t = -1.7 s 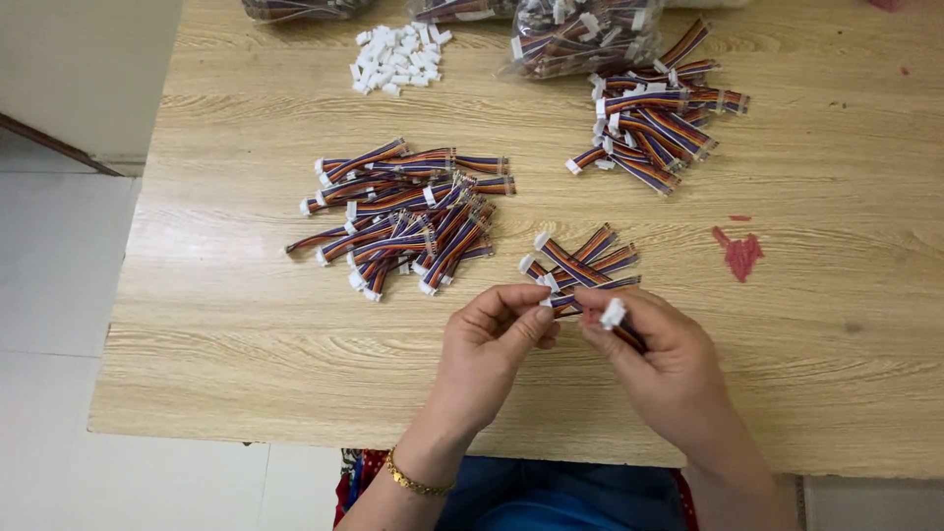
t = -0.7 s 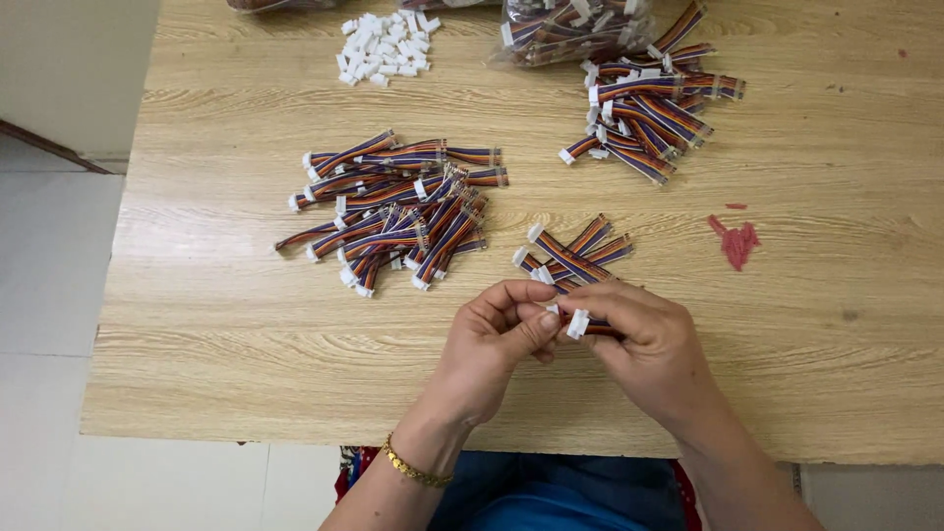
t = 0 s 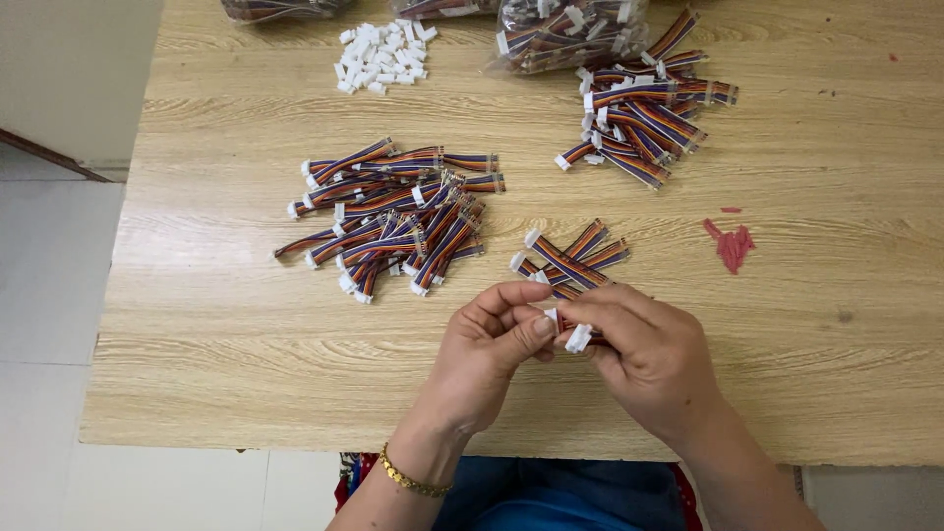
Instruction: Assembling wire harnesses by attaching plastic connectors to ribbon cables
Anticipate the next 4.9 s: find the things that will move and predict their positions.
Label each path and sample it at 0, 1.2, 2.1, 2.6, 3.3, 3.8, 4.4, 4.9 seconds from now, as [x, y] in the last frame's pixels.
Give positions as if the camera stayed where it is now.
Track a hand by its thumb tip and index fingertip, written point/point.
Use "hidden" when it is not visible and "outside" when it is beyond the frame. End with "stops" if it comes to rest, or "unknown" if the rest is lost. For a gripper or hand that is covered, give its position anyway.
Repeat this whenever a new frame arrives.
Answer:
ribbon cable bundle with white connectors: [590, 338] [580, 335] [654, 277] [684, 252] [753, 194] [760, 197] [779, 196] [834, 261]
ribbon cable with white connector: [563, 317] [584, 297] [620, 336] [551, 284] stops
ribbon cable with white connector: [347, 242] [347, 242] [347, 242] [347, 242] [347, 242] [347, 242] [347, 242] [321, 249]
left hand: [553, 319]/[549, 290] [548, 309]/[554, 301] [584, 391]/[596, 383] [521, 303]/[519, 265] [437, 299]/[402, 266] [410, 304]/[386, 269] [301, 276]/[302, 245] [318, 268]/[309, 245]
right hand: [578, 336]/[557, 310] [566, 338]/[549, 301] [604, 400]/[633, 408] [665, 264]/[670, 250] [731, 201]/[753, 212] [731, 204]/[747, 206] [743, 202]/[756, 216] [795, 259]/[795, 252]

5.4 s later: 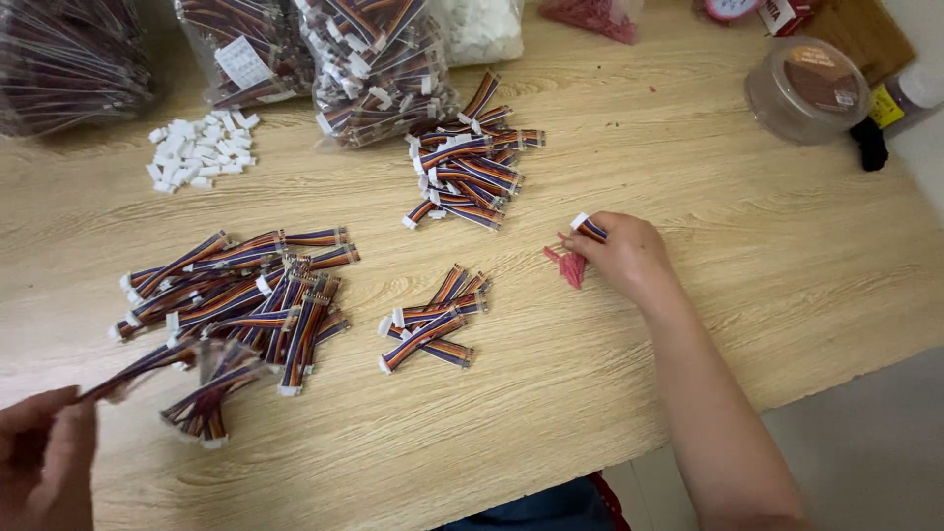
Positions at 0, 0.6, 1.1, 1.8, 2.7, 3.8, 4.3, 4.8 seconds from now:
ribbon cable bundle with white connectors: [590, 229] [563, 245] [619, 234] [502, 343] [468, 367] [454, 358] hidden hidden
ribbon cable with white connector: [136, 370] [29, 340] [272, 350] [446, 329] [423, 338] [428, 351] [437, 359] [439, 356]
left hand: [82, 402]/[72, 395] [37, 419]/[41, 403] [243, 425]/[198, 397] [412, 372]/[410, 347] [411, 372]/[399, 345] [397, 366]/[395, 336] [419, 382]/[422, 363] [429, 373]/[432, 355]
right hand: [563, 236]/[575, 244] [543, 264]/[560, 257] [591, 242]/[590, 255] [473, 368]/[467, 358] [440, 378]/[431, 345] [447, 377]/[436, 333] [437, 383]/[449, 375] [442, 364]/[451, 374]

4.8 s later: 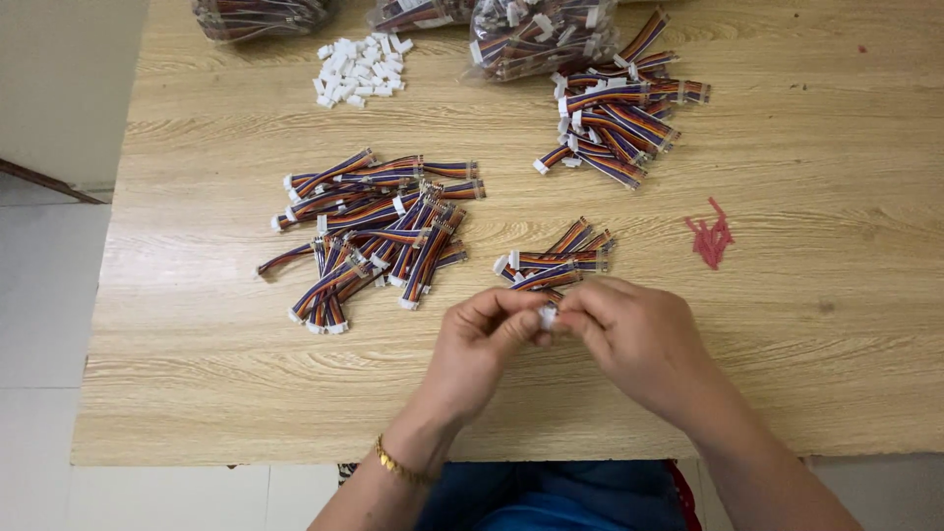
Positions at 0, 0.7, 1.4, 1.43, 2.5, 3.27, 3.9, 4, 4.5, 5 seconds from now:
ribbon cable bundle with white connectors: hidden hidden [757, 281] [756, 277] [736, 253] [725, 294] [608, 327] [601, 327] [570, 333] [580, 325]
ribbon cable with white connector: [556, 301] [581, 289] stops
ribbon cable with white connector: [329, 288] [329, 288] [343, 234] [356, 238] [499, 274] [536, 280] [548, 305] stops
small red sleeve: hidden hidden hidden hidden hidden [664, 305] [570, 326] [563, 315] hidden hidden
left hand: [543, 316]/[547, 299] [295, 323]/[260, 295] [322, 295]/[312, 284] [338, 298]/[330, 285] [464, 328]/[461, 306] [504, 308]/[505, 288] [523, 310]/[526, 285] [523, 309]/[528, 285] [532, 318]/[523, 290] [523, 314]/[528, 289]
right hand: [560, 309]/[566, 321] [649, 278]/[658, 266] [726, 285]/[738, 281] [724, 282]/[735, 279] [702, 257]/[711, 256] [674, 311]/[677, 283] [566, 346]/[567, 313] [564, 333]/[562, 303] [563, 335]/[537, 297] [547, 359]/[556, 283]

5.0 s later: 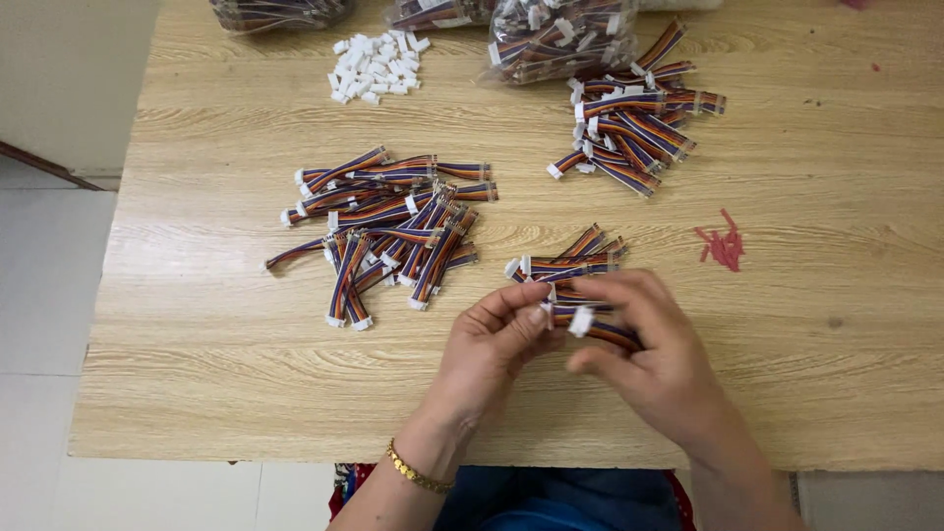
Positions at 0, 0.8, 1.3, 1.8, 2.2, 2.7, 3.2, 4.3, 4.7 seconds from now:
ribbon cable bundle with white connectors: [602, 329] hidden hidden hidden [652, 273] [792, 288] [729, 253] [672, 294] [648, 311]
ribbon cable with white connector: [565, 314] [604, 313] [600, 299] [600, 296] [571, 299] stops
ribbon cable with white connector: [345, 277] [345, 277] [345, 277] [345, 277] [345, 277] [331, 280] [351, 256] [484, 284] [538, 295]
left hand: [542, 316]/[546, 291] [570, 350]/[575, 336] [560, 320]/[567, 306] [572, 325]/[573, 307] [460, 299]/[471, 270] [322, 320]/[310, 298] [334, 296]/[331, 291] unknown
right hand: [568, 361]/[578, 285] [593, 344]/[603, 355] [587, 316]/[592, 326] [591, 320]/[593, 324] [660, 277]/[655, 267] [758, 285]/[758, 290] [699, 256]/[714, 247] unknown

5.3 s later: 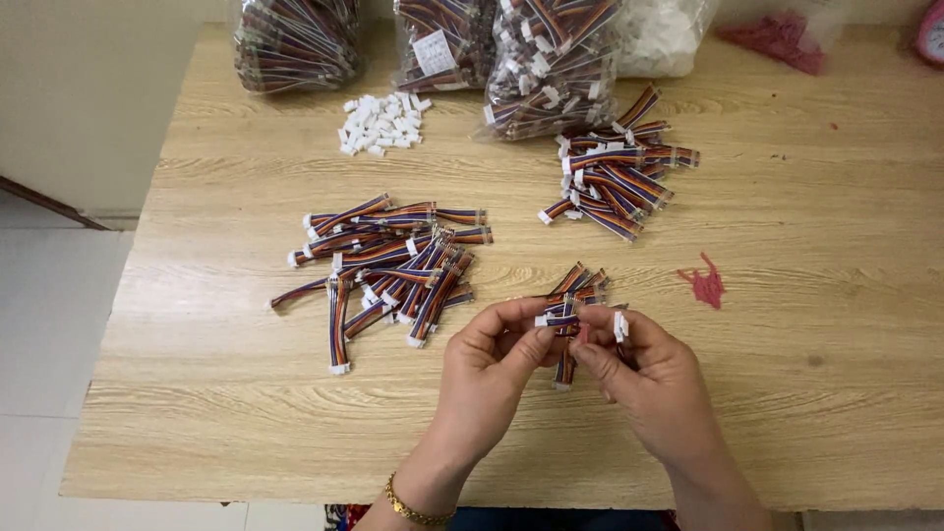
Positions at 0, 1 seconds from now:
ribbon cable bundle with white connectors: [622, 336] [594, 353]
ribbon cable with white connector: [568, 320] [563, 340]
right hand: [580, 349]/[578, 313] [567, 373]/[568, 314]

